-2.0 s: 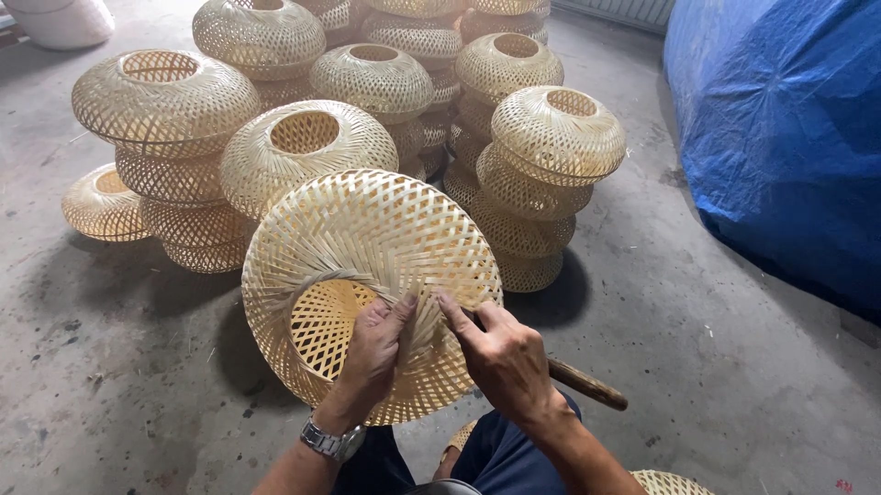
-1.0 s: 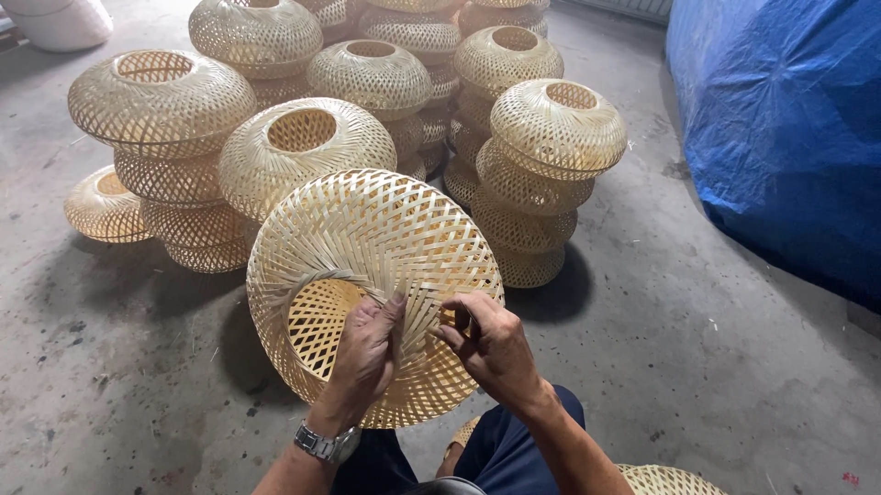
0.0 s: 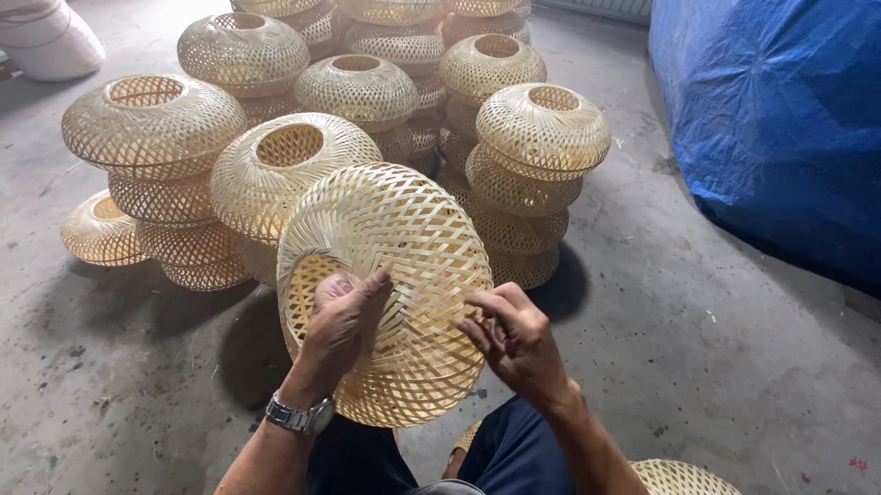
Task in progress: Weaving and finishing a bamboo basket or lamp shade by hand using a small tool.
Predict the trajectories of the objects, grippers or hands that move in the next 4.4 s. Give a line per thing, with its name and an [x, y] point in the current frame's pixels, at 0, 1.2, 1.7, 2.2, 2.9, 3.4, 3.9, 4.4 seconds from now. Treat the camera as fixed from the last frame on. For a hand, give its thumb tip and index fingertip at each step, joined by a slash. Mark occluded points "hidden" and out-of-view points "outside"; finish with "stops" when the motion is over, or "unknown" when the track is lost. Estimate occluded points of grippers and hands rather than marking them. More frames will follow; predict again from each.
woven bamboo lamp shade: [384, 293] [393, 291] [391, 292] [430, 282] [419, 309] [382, 317] [362, 318] [350, 306]
small knife with wooden handle: [507, 346] [533, 347] [519, 364] [537, 371] [534, 385] [532, 394] [511, 417] [494, 435]
left hand: [377, 276]/[392, 274] [347, 293]/[358, 287] [353, 297]/[362, 290] [391, 275]/[394, 247] [447, 298]/[446, 289] [411, 339]/[410, 320] [392, 311]/[389, 288] [364, 334]/[364, 298]
right hand: [460, 325]/[466, 300] [499, 320]/[501, 287] [485, 309]/[473, 282] [515, 325]/[506, 278] [517, 327]/[542, 290] [461, 348]/[478, 292] [439, 369]/[471, 298] [482, 390]/[469, 387]

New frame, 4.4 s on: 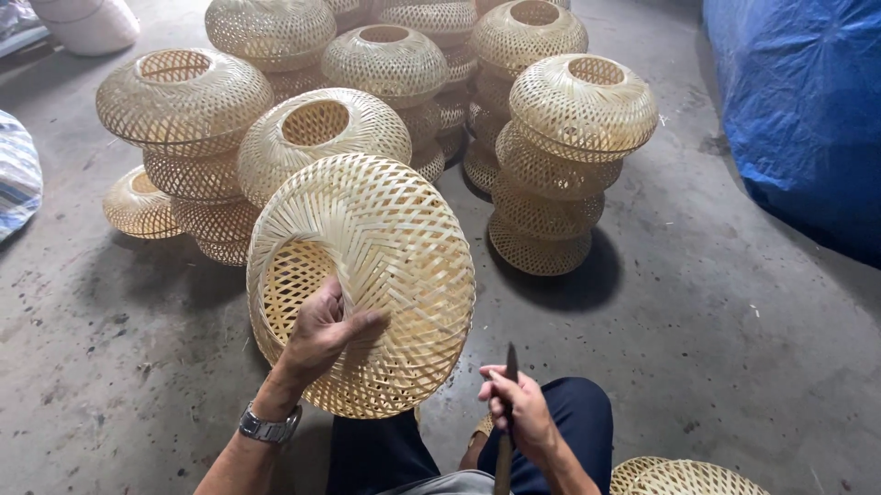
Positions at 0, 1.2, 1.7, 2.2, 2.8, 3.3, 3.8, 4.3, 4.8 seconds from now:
woven bamboo lamp shade: [362, 285] [360, 296] [352, 279] [351, 281] [345, 284] [340, 284] stops
small knife with wooden handle: [508, 418] [510, 364] [523, 335] [523, 322] [527, 332] [526, 333] [544, 294] [515, 354] [527, 341]
left hand: [375, 314]/[376, 277] [361, 262]/[348, 278] [391, 295]/[395, 305] [397, 306]/[395, 316] [406, 311]/[407, 320] [404, 310]/[407, 316] [389, 310]/[393, 314] [386, 304]/[389, 317] [381, 301]/[388, 302]
right hand: [497, 372]/[483, 369] [469, 331]/[476, 296] [477, 306]/[496, 268] [470, 295]/[476, 260] [452, 309]/[456, 250] [445, 307]/[432, 261] [509, 251]/[513, 219] [445, 325]/[452, 267] [458, 323]/[439, 286]

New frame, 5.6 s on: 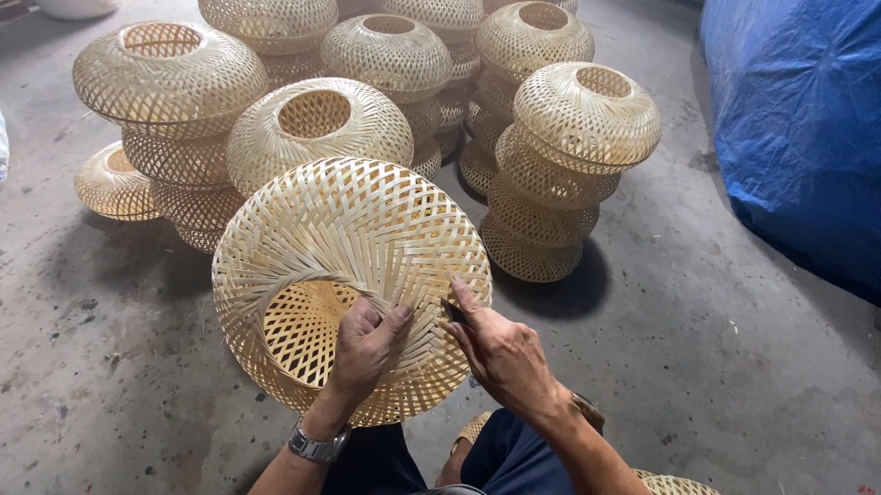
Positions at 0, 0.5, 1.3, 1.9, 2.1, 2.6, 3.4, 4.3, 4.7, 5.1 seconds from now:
woven bamboo lamp shade: [352, 289] [350, 290] [347, 289] [349, 288] [352, 289] [377, 301] [375, 291] [375, 305] [379, 305] [354, 280]
small knife with wooden handle: [520, 362] [533, 358] [513, 360] [527, 376] [526, 364] [552, 368] hidden hidden [501, 351] [505, 349]
left hand: [403, 309]/[401, 320] [387, 308]/[386, 335] [382, 298]/[396, 324] [385, 294]/[399, 325] [386, 297]/[400, 324] [402, 307]/[404, 325] [378, 284]/[373, 315] [382, 291]/[387, 282] [402, 303]/[405, 288] [412, 308]/[408, 295]
right hand: [451, 329]/[461, 272] [476, 309]/[472, 273] [432, 331]/[422, 282] [448, 359]/[434, 318] [458, 333]/[458, 282] [504, 303]/[516, 263] [490, 334]/[517, 283] [478, 331]/[503, 288] [451, 336]/[458, 304] [470, 327]/[488, 268]

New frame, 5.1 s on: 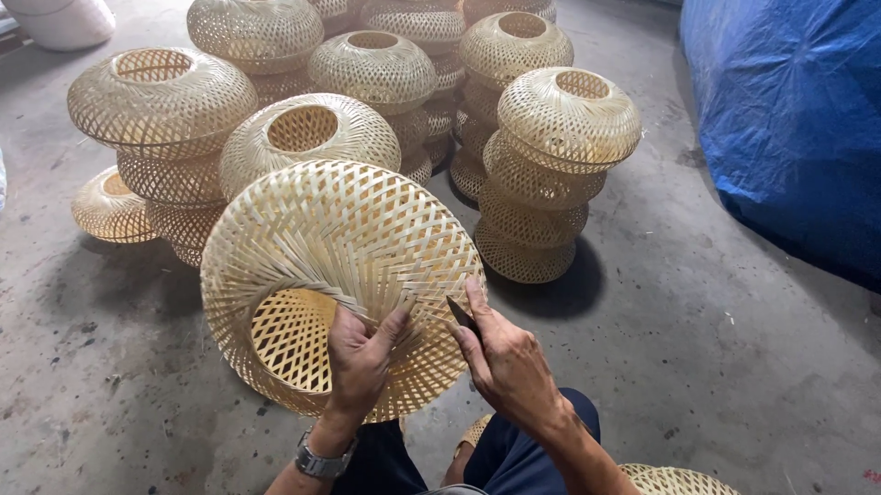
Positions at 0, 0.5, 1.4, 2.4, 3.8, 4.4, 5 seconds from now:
woven bamboo lamp shade: [343, 289] [321, 284] [336, 300] [326, 294] [333, 300] [349, 301] [337, 297]
small knife with wooden handle: [493, 349] [480, 346] [491, 349] [489, 346] [565, 350] [518, 361] [507, 368]
left hand: [401, 314]/[397, 301] [407, 316]/[404, 311] [396, 310]/[388, 296] [380, 308]/[373, 291] [372, 292]/[373, 277] [386, 299]/[388, 276] [395, 302]/[388, 289]
right hand: [458, 330]/[473, 271] [445, 335]/[467, 274] [454, 321]/[450, 289] [446, 321]/[451, 271] [516, 310]/[496, 291] [457, 331]/[464, 272] [435, 341]/[425, 296]

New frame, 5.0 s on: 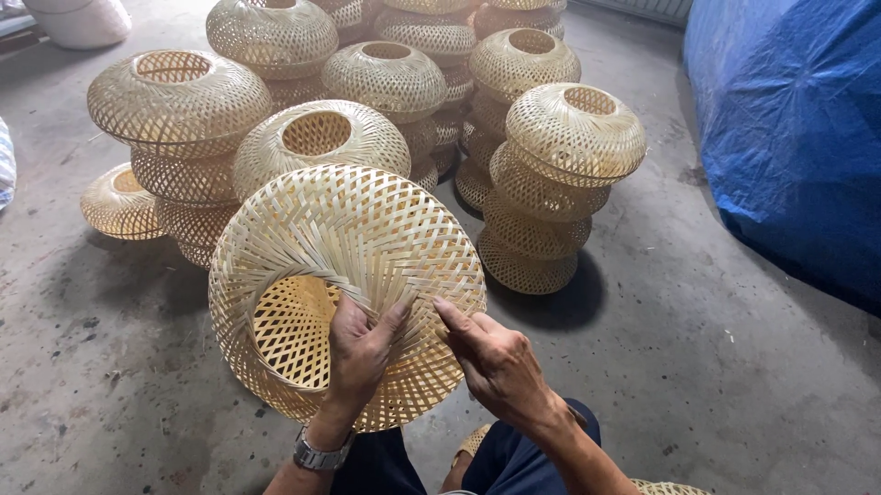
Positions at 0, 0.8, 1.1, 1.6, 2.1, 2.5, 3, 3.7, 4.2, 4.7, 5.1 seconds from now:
woven bamboo lamp shade: [347, 296] [348, 298] [347, 302] [349, 309] [331, 298] [331, 299] [339, 304] [353, 307] [344, 301] [351, 311] [345, 314]
small knife with wooden handle: [512, 371] [482, 351] [479, 351] [514, 334] [518, 359] [509, 365] [471, 387] [496, 355] [501, 356] [517, 351] [519, 360]
left hand: [404, 303]/[397, 289] [410, 309]/[403, 292] [409, 308]/[401, 290] [398, 304]/[394, 294] [407, 306]/[400, 294] [407, 308]/[399, 294] [397, 304]/[389, 295] [380, 298]/[379, 282] [377, 299]/[375, 287] [338, 292]/[338, 289] [333, 298]/[339, 285]
right hand: [442, 342]/[434, 298] [436, 337]/[441, 278] [429, 334]/[429, 287] [476, 298]/[475, 261] [440, 336]/[441, 276] [434, 330]/[430, 281] [417, 359]/[403, 318] [460, 329]/[469, 274] [454, 315]/[450, 277] [476, 322]/[478, 274] [466, 330]/[463, 275]

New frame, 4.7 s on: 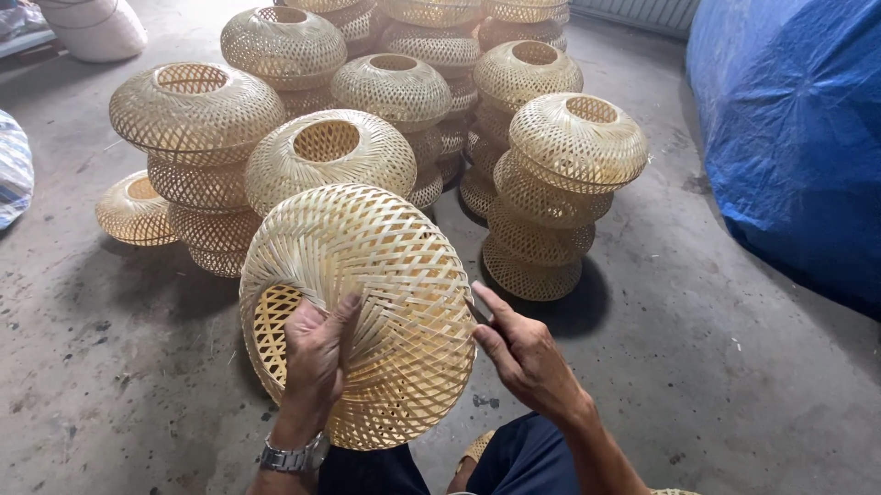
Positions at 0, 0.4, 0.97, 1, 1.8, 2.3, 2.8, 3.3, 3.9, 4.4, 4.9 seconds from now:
woven bamboo lamp shade: [358, 315] [353, 318] [358, 320] [359, 320] [329, 285] [290, 263] [310, 287] [334, 313] [337, 319] [289, 335] [259, 344]
small knife with wooden handle: [520, 355] [522, 364] [535, 355] [535, 353] [489, 351] [497, 348] [490, 357] [531, 345] [506, 341] [454, 329] [411, 323]
left hand: [346, 296]/[345, 293] [341, 301]/[347, 289] [347, 284]/[358, 279] [348, 282]/[358, 277] [386, 295]/[383, 289] [394, 305]/[383, 294] [381, 303]/[373, 301] [316, 284]/[321, 279] [321, 291]/[325, 289] [308, 296]/[301, 294] [286, 302]/[281, 301]
right hand: [481, 326]/[482, 279] [470, 334]/[468, 280] [456, 349]/[435, 309] [456, 351]/[433, 312] [454, 329]/[468, 269] [457, 322]/[463, 267] [443, 324]/[441, 283] [493, 311]/[495, 270] [435, 324]/[436, 256] [410, 314]/[406, 261] [366, 317]/[356, 272]

